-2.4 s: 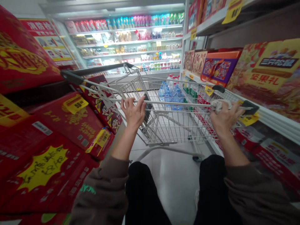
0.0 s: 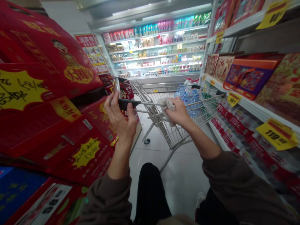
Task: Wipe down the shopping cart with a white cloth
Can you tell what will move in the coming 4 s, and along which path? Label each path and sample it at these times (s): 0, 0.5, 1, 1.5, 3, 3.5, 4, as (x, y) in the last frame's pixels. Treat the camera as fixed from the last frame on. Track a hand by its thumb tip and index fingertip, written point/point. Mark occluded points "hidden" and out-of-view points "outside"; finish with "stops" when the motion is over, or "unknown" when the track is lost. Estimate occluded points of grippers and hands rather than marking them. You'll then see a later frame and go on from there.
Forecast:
metal shopping cart: (176, 112) (167, 114) (165, 115) (161, 114) (170, 109) (173, 110) (174, 107)
white cloth: (167, 105) (167, 105) (165, 101) (154, 99) (158, 121) (166, 119) (167, 114)
left hand: (132, 105)/(120, 92) (130, 105)/(126, 96) (127, 106)/(124, 94) (119, 104)/(133, 87) (137, 104)/(149, 95) (138, 105)/(150, 95) (139, 105)/(150, 95)
right hand: (168, 109)/(165, 102) (165, 108)/(162, 104) (164, 104)/(161, 100) (161, 105)/(155, 98) (162, 128)/(157, 119) (165, 121)/(165, 116) (169, 118)/(169, 109)

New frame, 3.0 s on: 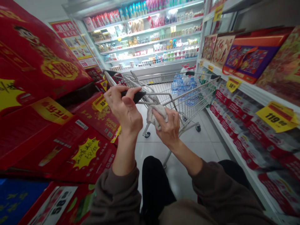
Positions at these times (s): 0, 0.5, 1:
white cloth: (157, 116) (165, 113) (166, 108)
right hand: (161, 123)/(155, 114) (164, 115)/(163, 110) (168, 112)/(167, 102)

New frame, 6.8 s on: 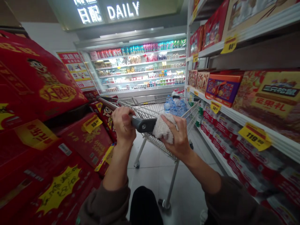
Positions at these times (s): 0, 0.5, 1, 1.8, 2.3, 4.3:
metal shopping cart: (157, 124) (156, 125) (160, 123) (161, 120) (164, 121) (162, 124)
white cloth: (164, 128) (197, 115) (198, 106) (161, 102) hidden (196, 97)
left hand: (124, 116)/(135, 119) (174, 109)/(166, 113) (141, 102)/(139, 97) (122, 102)/(123, 110) (129, 101)/(128, 111) (113, 93)/(139, 108)
right hand: (160, 133)/(162, 115) (192, 121)/(194, 109) (203, 110)/(201, 103) (169, 103)/(166, 100) unknown

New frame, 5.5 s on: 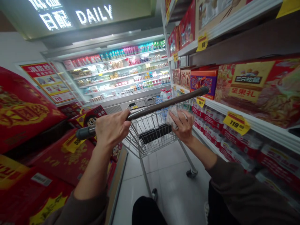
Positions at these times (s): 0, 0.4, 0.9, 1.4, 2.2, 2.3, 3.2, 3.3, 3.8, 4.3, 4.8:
metal shopping cart: (155, 125) (153, 128) (156, 127) (156, 126) (146, 138) (145, 140) (151, 131) (152, 131) (154, 128) stops
white cloth: (174, 116) (170, 111) (154, 118) (174, 106) (183, 100) (171, 106) (178, 100) (165, 104) (155, 108) (136, 120) (143, 118)
left hand: (134, 117)/(127, 118) (133, 116)/(127, 119) (131, 112)/(126, 116) (132, 111)/(127, 115) (107, 125)/(106, 121) (106, 126)/(107, 120) (121, 122)/(111, 124) (122, 121)/(111, 122) (126, 120)/(116, 122) (126, 119)/(118, 120) (124, 120)/(118, 119)
right hand: (173, 122)/(168, 113) (172, 114)/(168, 104) (159, 117)/(154, 113) (176, 108)/(173, 102) (180, 104)/(182, 101) (172, 110)/(172, 103) (176, 102)/(178, 99) (166, 107)/(165, 104) (155, 112)/(153, 106) (141, 126)/(134, 118) (150, 123)/(143, 114)

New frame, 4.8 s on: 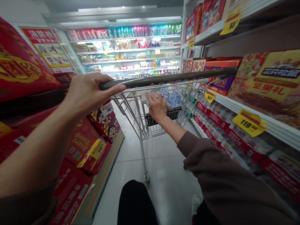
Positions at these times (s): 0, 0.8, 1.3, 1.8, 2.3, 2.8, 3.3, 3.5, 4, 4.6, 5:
white cloth: (146, 97) (154, 95) (161, 93) (156, 99) (166, 100) (177, 98) (178, 96) (183, 95) (190, 91) (184, 115) (183, 109)
left hand: (125, 87)/(118, 87) (132, 107)/(130, 92) (133, 96)/(131, 93) (130, 97)/(129, 91) (128, 99)/(127, 93) (137, 102)/(131, 91) (137, 102)/(130, 92) (137, 102)/(132, 92) (136, 102)/(129, 93) (136, 104)/(131, 93) (133, 102)/(131, 92)
right hand: (153, 104)/(147, 93) (159, 101)/(154, 90) (163, 97)/(159, 90) (162, 105)/(159, 92) (167, 106)/(168, 94) (176, 106)/(179, 93) (179, 102)/(181, 91) (181, 102)/(183, 91) (192, 100)/(194, 89) (186, 115)/(184, 111) (186, 110)/(184, 106)

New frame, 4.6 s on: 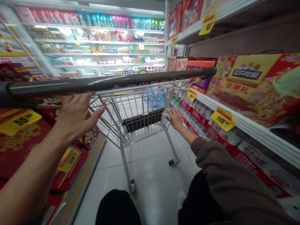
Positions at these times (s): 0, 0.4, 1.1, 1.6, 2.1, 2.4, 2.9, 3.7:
metal shopping cart: (141, 111) (141, 110) (139, 112) (137, 111) (135, 113) (135, 113) (133, 113) (128, 114)
white cloth: (166, 114) (165, 109) (163, 103) (156, 103) (154, 101) (147, 102) (142, 102) (137, 119)
left hand: (104, 107)/(99, 94) (101, 105)/(99, 92) (99, 107)/(96, 92) (101, 108)/(95, 93) (101, 108)/(96, 94) (99, 108)/(96, 94) (102, 108)/(97, 94) (131, 129)/(130, 117)
right hand: (168, 114)/(167, 111) (168, 110)/(167, 106) (164, 107)/(164, 103) (160, 106)/(156, 100) (154, 104)/(153, 99) (148, 106)/(147, 100) (144, 107)/(141, 102) (136, 119)/(145, 112)

